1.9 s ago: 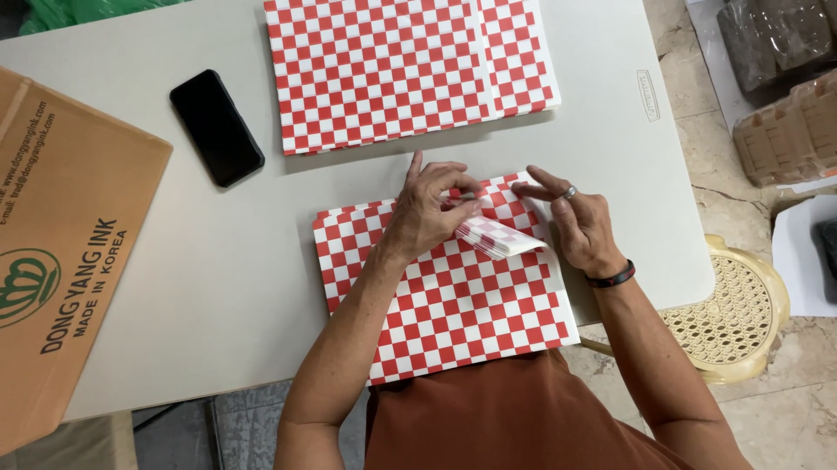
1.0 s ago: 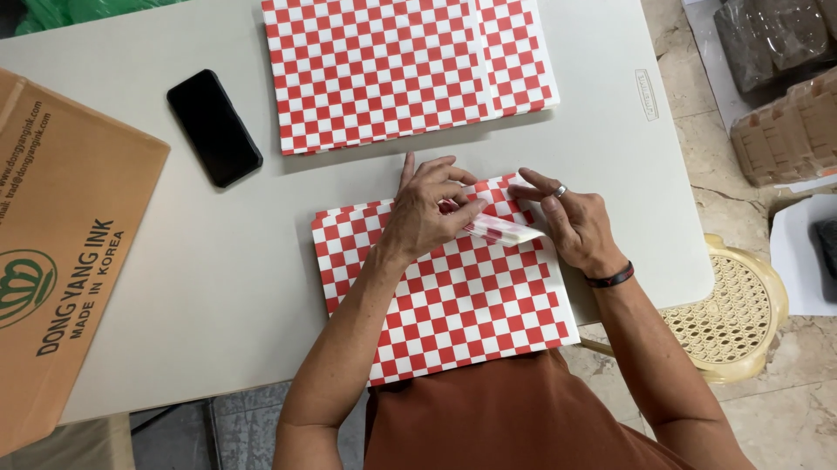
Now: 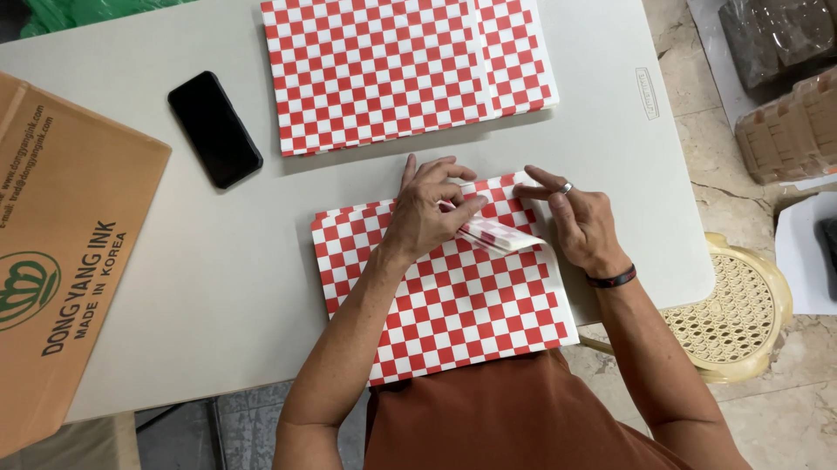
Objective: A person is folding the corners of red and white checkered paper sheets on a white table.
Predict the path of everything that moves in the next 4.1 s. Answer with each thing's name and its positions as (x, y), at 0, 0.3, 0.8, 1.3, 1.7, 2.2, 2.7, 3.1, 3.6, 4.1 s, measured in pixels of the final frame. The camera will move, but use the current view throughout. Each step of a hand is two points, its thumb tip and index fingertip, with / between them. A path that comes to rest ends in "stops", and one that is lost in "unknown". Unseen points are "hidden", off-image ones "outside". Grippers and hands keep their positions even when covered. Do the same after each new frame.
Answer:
left hand: (485, 205)/(465, 216) (484, 208)/(481, 187) (486, 211)/(468, 217) (476, 206)/(482, 181) (481, 204)/(470, 218) (483, 208)/(480, 198) (479, 212)/(484, 182) (486, 212)/(483, 205) stops
right hand: (559, 198)/(528, 170) (562, 203)/(528, 172) (557, 195)/(528, 168) (580, 195)/(550, 160) (562, 193)/(535, 162) (549, 203)/(520, 170) (583, 194)/(553, 158) (539, 207)/(521, 195) (529, 206)/(519, 209) (527, 202)/(521, 210)

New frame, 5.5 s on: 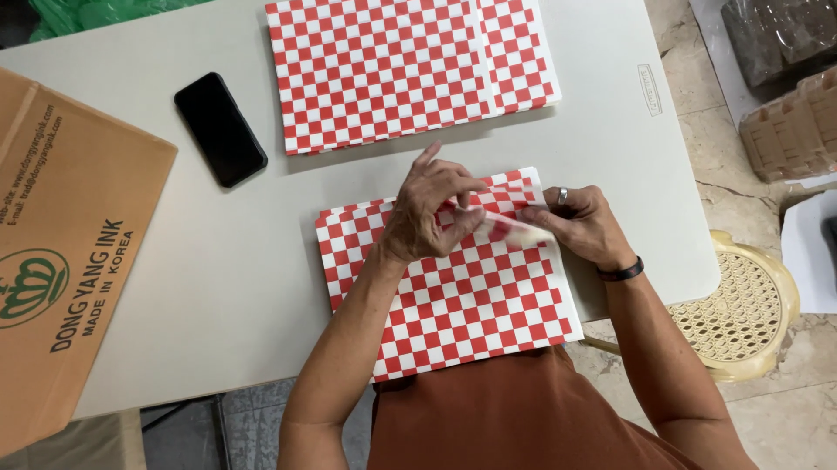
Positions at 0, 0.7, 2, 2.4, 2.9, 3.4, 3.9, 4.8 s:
left hand: (483, 208)/(485, 192) (286, 267)/(352, 328) (313, 428)/(381, 456) (491, 223)/(504, 182) (476, 203)/(491, 188) (483, 199)/(480, 218) (489, 214)/(484, 199) (487, 209)/(481, 180)
right hand: (527, 212)/(530, 218) (530, 217)/(526, 216) (539, 221)/(528, 215) (541, 229)/(514, 210) (584, 196)/(550, 169) (567, 196)/(539, 164) (570, 215)/(523, 176) (575, 203)/(550, 156)

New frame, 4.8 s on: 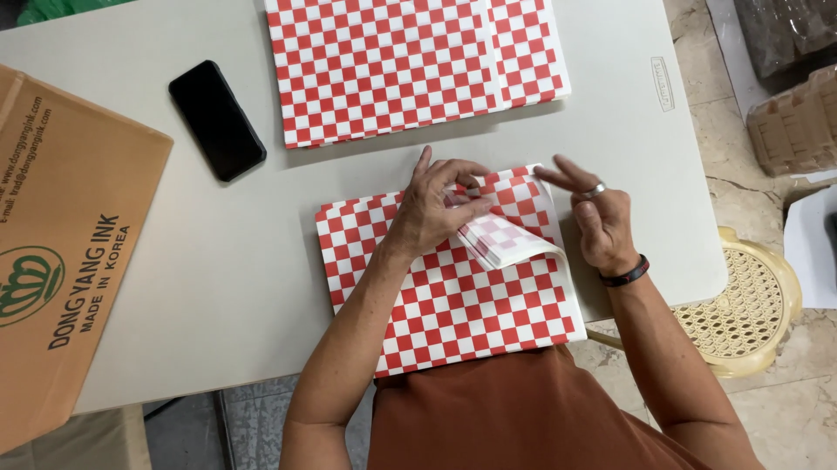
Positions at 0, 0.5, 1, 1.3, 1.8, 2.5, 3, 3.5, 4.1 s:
left hand: (492, 209)/(487, 179) (489, 214)/(482, 209) (500, 212)/(477, 209) (487, 208)/(488, 171) (497, 212)/(485, 204) (498, 210)/(481, 209) (476, 206)/(490, 178) (491, 209)/(488, 203) (495, 206)/(483, 213)
right hand: (583, 206)/(558, 156) (600, 197)/(572, 153) (563, 206)/(536, 165) (593, 198)/(566, 154) (564, 207)/(534, 166) (561, 200)/(536, 162) (583, 193)/(555, 154) (566, 206)/(536, 164) (563, 198)/(536, 163)

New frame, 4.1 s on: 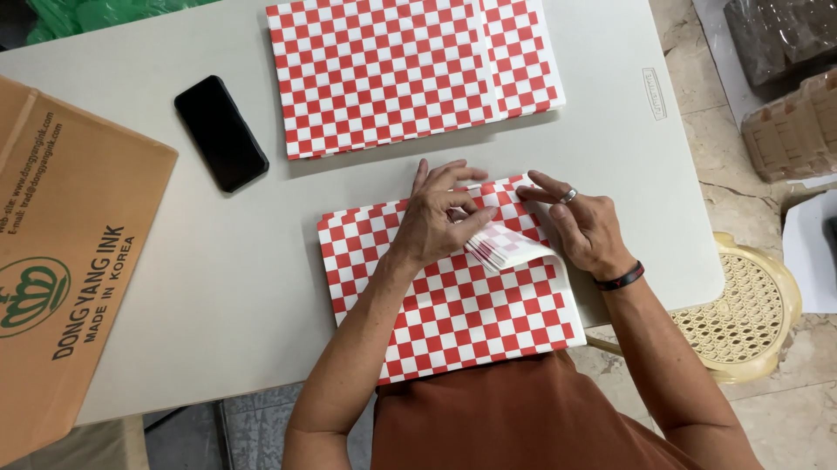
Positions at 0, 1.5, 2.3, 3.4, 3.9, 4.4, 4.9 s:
left hand: (493, 213)/(481, 219) (488, 220)/(490, 195) (494, 225)/(479, 220) (487, 207)/(481, 183) (493, 216)/(482, 207) (495, 211)/(476, 220) (488, 217)/(488, 178)
right hand: (559, 204)/(532, 169) (543, 219)/(547, 178) (550, 201)/(532, 172) (580, 200)/(553, 160) (557, 211)/(527, 173) (556, 207)/(534, 169) (576, 200)/(550, 163)

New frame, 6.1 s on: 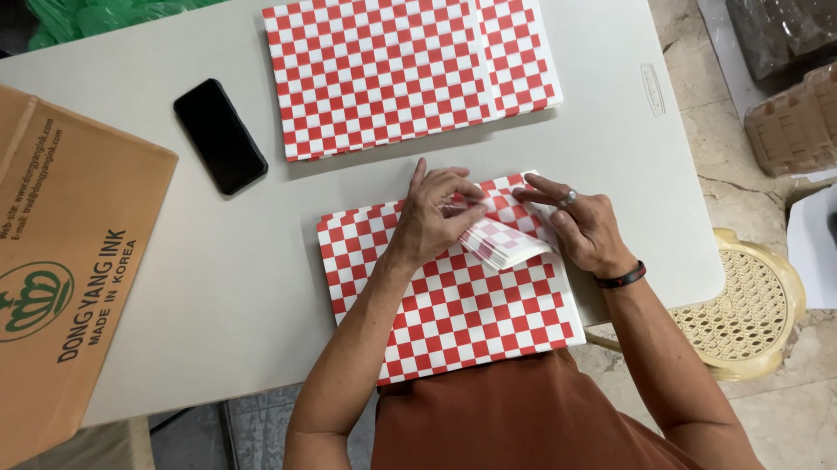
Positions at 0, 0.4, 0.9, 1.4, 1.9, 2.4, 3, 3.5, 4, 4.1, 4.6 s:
left hand: (486, 214)/(479, 197) (491, 214)/(474, 222) (484, 205)/(479, 209) (488, 211)/(479, 194) (494, 211)/(473, 222) (480, 214)/(485, 187) (492, 209)/(480, 196) (490, 213)/(483, 190) (488, 213)/(487, 194) (487, 213)/(485, 194) (483, 217)/(491, 214)
right hand: (558, 210)/(528, 172) (562, 203)/(536, 167) (582, 199)/(551, 162) (563, 205)/(535, 167) (556, 202)/(530, 169) (581, 200)/(552, 162) (554, 211)/(529, 175) (561, 206)/(536, 171) (538, 219)/(538, 186) (528, 222)/(525, 206) (536, 204)/(529, 214)

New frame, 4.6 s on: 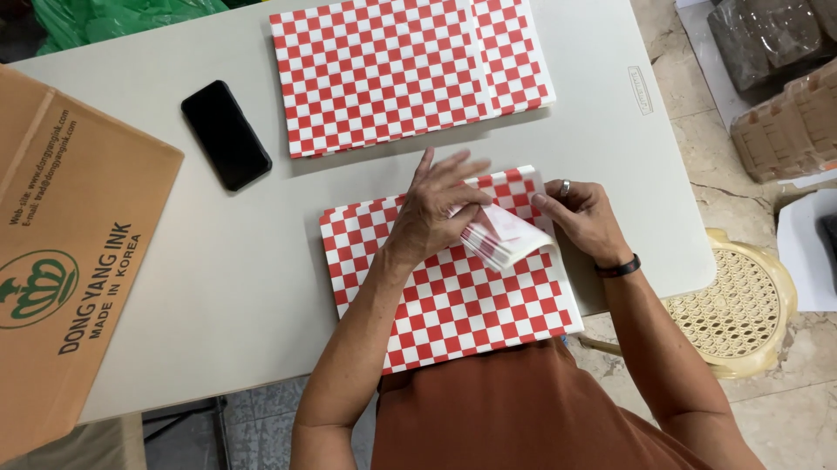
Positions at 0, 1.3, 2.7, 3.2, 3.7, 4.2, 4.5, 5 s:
left hand: (482, 206)/(490, 202) (492, 217)/(492, 213) (488, 208)/(473, 212) (489, 208)/(481, 198) (489, 204)/(474, 217) (492, 209)/(483, 200) (487, 198)/(474, 214) (495, 208)/(478, 207)
right hand: (532, 192)/(525, 202) (537, 197)/(535, 200) (549, 202)/(522, 174) (563, 214)/(530, 173) (573, 193)/(545, 158) (553, 206)/(521, 172) (573, 192)/(543, 157) (551, 203)/(521, 171)

